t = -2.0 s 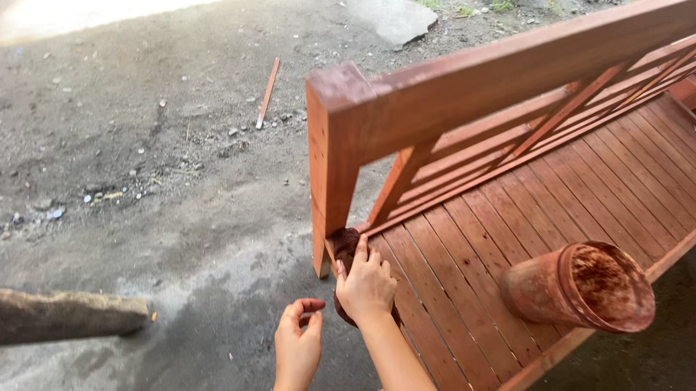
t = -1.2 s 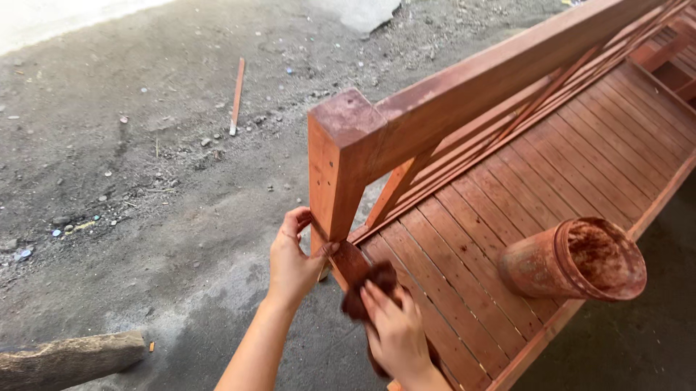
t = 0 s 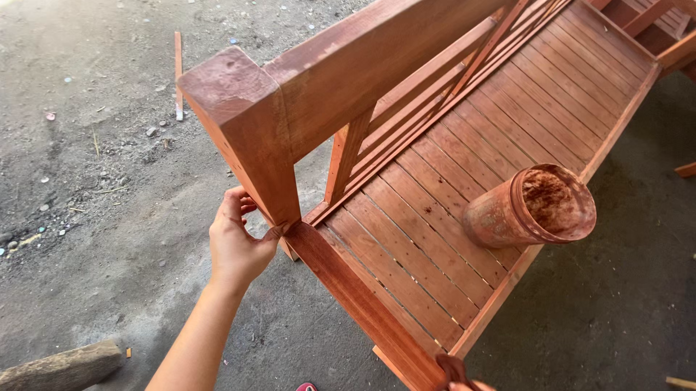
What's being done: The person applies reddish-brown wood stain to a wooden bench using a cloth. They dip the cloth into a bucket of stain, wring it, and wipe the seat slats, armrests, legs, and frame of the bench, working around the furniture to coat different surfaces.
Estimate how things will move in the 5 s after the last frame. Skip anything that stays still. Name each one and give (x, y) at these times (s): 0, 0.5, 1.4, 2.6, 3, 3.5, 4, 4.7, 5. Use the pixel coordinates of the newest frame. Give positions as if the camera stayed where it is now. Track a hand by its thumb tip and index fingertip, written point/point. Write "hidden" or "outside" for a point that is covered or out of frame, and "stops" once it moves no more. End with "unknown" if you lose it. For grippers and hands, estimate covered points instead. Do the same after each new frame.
dark brown staining cloth: (450, 371) (307, 246) outside (315, 243) (319, 254) (435, 390) outside outside outside
left hand: (282, 224)/(257, 193) (281, 218)/(248, 192) (342, 297)/(309, 285) (331, 299)/(322, 292) (324, 294)/(316, 281) (330, 288)/(319, 291) (381, 320)/(352, 298) (373, 324)/(349, 298) (370, 330)/(348, 305)
right hand: (421, 371)/(424, 339) (286, 242)/(286, 218) outside (304, 229)/(298, 216) (318, 253)/(318, 236) outside/(430, 364) outside (424, 390)/(423, 376) (421, 388)/(416, 379)

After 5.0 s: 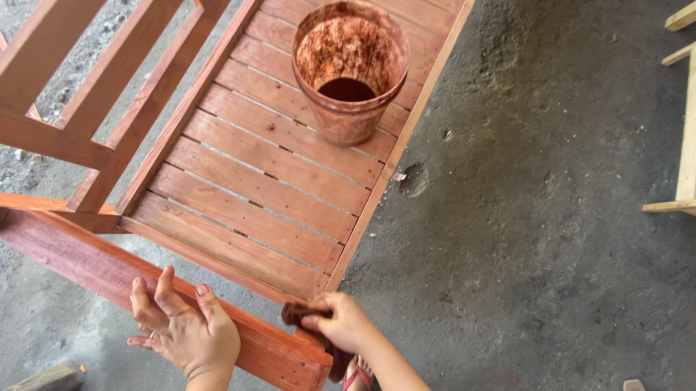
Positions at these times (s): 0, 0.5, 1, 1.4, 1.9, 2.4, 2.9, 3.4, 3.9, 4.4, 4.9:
dark brown staining cloth: (312, 324) (313, 324) (367, 332) (318, 310) (314, 308) (303, 328) (348, 363) (319, 385) (320, 370) (328, 348) outside
left hand: (205, 289)/(168, 272) (211, 285)/(175, 267) (216, 284)/(183, 265) (222, 279)/(189, 262) (225, 279)/(194, 261) (217, 278)/(188, 262) (217, 278)/(186, 260) (228, 275)/(204, 245) (236, 261)/(223, 239) (234, 257)/(220, 235) (232, 254)/(221, 236)
right hand: (299, 323)/(302, 313) (301, 328)/(296, 313) (342, 319)/(339, 302) (311, 309)/(306, 296) (305, 305)/(302, 294) (302, 326)/(293, 308) (348, 349)/(356, 327) (314, 371)/(331, 360) (326, 359)/(339, 356) (351, 330)/(354, 312) (352, 383)/(358, 368)

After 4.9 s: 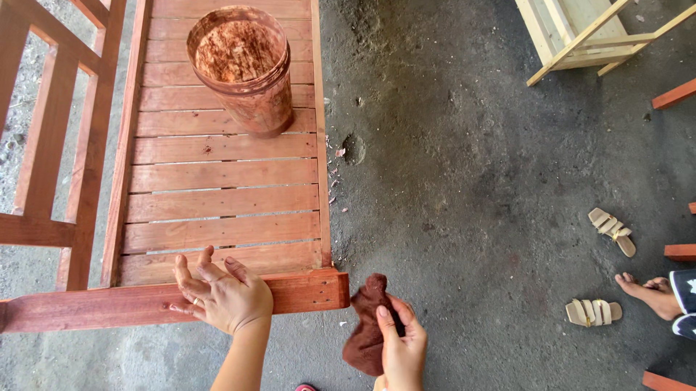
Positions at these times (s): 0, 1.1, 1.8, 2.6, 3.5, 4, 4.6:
dark brown staining cloth: (369, 324) (328, 271) (419, 274) (165, 279) (266, 280) (411, 283) (312, 273)
left hand: (227, 258)/(209, 249) outside (205, 379)/(165, 374) outside (194, 346)/(158, 335) (255, 330)/(222, 319) (193, 375)/(158, 365)
right hand: (379, 304)/(379, 293) (307, 275)/(307, 266) (420, 259)/(422, 242) (135, 310)/(139, 269) (282, 314)/(240, 294) (406, 299)/(411, 258) (300, 293)/(313, 248)

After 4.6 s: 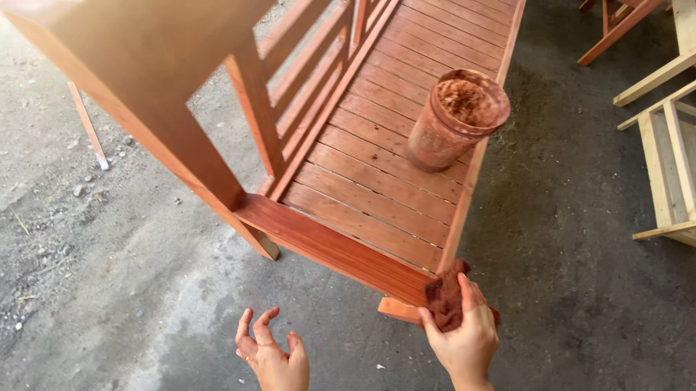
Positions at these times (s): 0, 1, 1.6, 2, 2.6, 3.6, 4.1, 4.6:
dark brown staining cloth: (448, 296) (286, 210) (514, 301) (426, 278) (268, 199) (298, 200) (307, 222) (493, 306)
left hand: (290, 330)/(272, 305) (289, 277)/(279, 244) (319, 240)/(283, 217) (285, 241)/(237, 221) (222, 233)/(161, 223) (224, 220)/(168, 210) (251, 227)/(216, 212) (316, 245)/(301, 224)
right hand: (422, 309)/(464, 275) (277, 241)/(287, 200) (497, 306)/(530, 296) (409, 274)/(415, 282) (261, 216)/(256, 206) (299, 219)/(282, 208) (313, 241)/(293, 234) (478, 319)/(475, 312)

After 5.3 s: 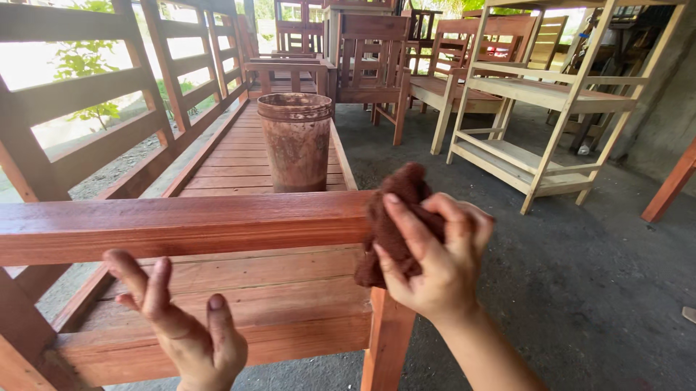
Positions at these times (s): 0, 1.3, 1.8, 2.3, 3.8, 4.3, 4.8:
dark brown staining cloth: (399, 226) (192, 200) (439, 220) (405, 229) outside outside (419, 339)
left hand: (208, 290)/(159, 259) outside (78, 306)/outside (256, 319)/(198, 296) (230, 385)/(177, 365) outside/(163, 380) outside/(201, 373)
right hand: (375, 242)/(393, 205) (171, 257)/(145, 228) (438, 221)/(441, 197) (387, 257)/(408, 210) outside outside (405, 370)/(398, 353)

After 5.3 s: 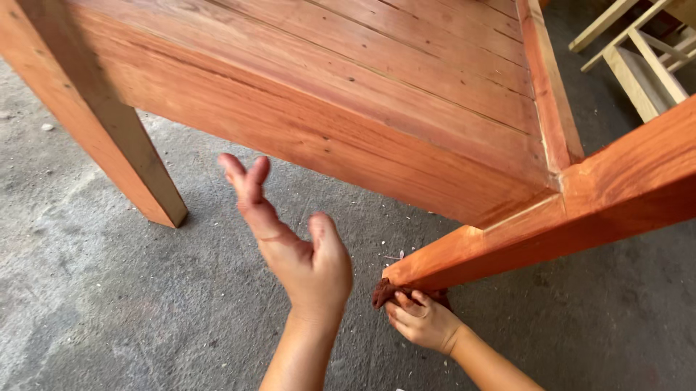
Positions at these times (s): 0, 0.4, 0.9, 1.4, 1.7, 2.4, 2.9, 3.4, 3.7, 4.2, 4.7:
dark brown staining cloth: (402, 293) (436, 300) (442, 302) (491, 278) outside (488, 244) (638, 150) outside (646, 200) (594, 183) (632, 144)
left hand: (310, 217)/(262, 163) (342, 260)/(323, 212) (354, 310)/(347, 259) (357, 297)/(346, 246) (389, 283)/(375, 229) (427, 194)/(435, 175) (425, 188)/(428, 180) (423, 191)/(427, 182) (427, 190)/(441, 178) (399, 188)/(399, 169) (386, 173)/(390, 136)
right hand: (385, 320)/(377, 306) (400, 315)/(394, 296) (404, 316)/(406, 299) (455, 290)/(446, 267) outside (495, 239)/(512, 214) (692, 112)/(693, 50) outside (685, 147)/(689, 113) (638, 121)/(626, 104) outside

